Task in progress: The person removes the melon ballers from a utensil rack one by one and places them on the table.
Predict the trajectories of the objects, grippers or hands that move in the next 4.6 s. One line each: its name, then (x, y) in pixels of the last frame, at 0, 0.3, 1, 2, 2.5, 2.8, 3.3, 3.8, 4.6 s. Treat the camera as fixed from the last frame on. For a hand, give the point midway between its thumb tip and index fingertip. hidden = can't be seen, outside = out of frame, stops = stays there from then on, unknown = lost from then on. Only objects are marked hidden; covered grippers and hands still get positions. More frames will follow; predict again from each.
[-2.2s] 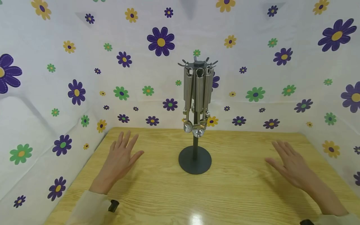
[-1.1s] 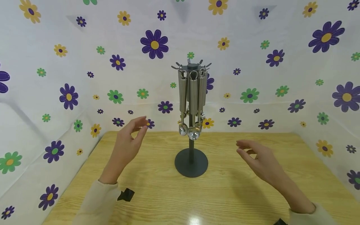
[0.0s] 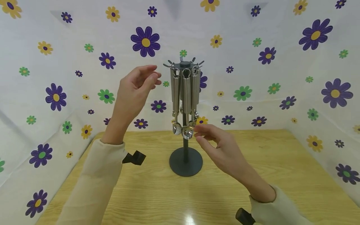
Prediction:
steel melon baller: (176, 103) (176, 103) (177, 103) (168, 112) (176, 117) (188, 122) (213, 136) (223, 149) (222, 160)
left hand: (158, 74) (165, 67) (171, 67) (170, 67) stops
right hand: (196, 133) (188, 128) (181, 114) (166, 107) (173, 111) (184, 115) (210, 128) (219, 140) (219, 150)

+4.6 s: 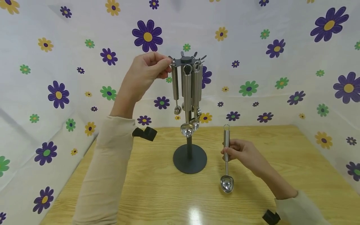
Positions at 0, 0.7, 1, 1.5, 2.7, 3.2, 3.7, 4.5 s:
steel melon baller: (227, 158) (223, 161) (222, 160) (221, 161) (218, 162) stops
right hand: (223, 148) (219, 147) (218, 147) (217, 148) (215, 150) (215, 149) (217, 146) (218, 131)

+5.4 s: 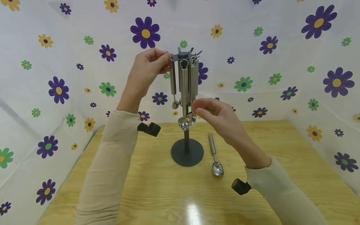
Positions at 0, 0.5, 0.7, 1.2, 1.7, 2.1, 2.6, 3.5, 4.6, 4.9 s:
steel melon baller: (184, 96) (181, 95) (180, 97) (184, 103) (201, 104) (222, 115) (237, 129) (234, 148) stops
right hand: (195, 108) (187, 99) (185, 99) (182, 101) (198, 101) (217, 111) (232, 126) (230, 142) stops

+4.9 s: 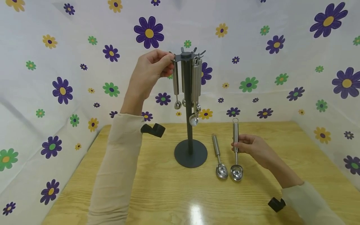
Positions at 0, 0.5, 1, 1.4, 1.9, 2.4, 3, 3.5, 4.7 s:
steel melon baller: (236, 150) (235, 151) (234, 151) (233, 152) (233, 153) (231, 154) stops
right hand: (233, 142) (232, 143) (231, 143) (231, 143) (230, 143) (227, 146) (226, 147) (227, 146) (209, 109)

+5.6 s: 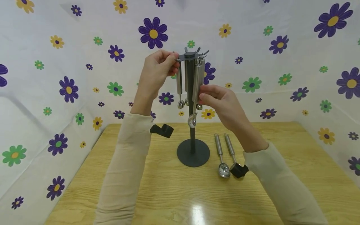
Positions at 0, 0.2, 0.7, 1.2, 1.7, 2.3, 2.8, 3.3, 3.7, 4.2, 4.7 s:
steel melon baller: (196, 93) (194, 94) (197, 98) (206, 98) (225, 117) (248, 136) (253, 146) (250, 150) stops
right hand: (200, 93) (198, 93) (195, 92) (202, 95) (222, 111) (244, 129) (249, 138) (246, 141) stops

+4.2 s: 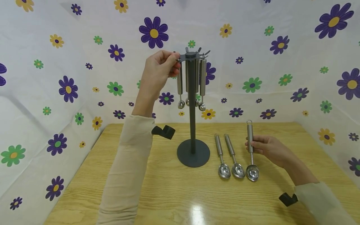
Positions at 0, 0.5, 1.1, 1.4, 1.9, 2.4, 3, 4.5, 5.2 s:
steel melon baller: (251, 151) (250, 152) (248, 153) stops
right hand: (246, 142) (246, 142) (245, 142) (243, 143) (241, 144) (240, 145) (240, 146) (221, 103) (212, 89)

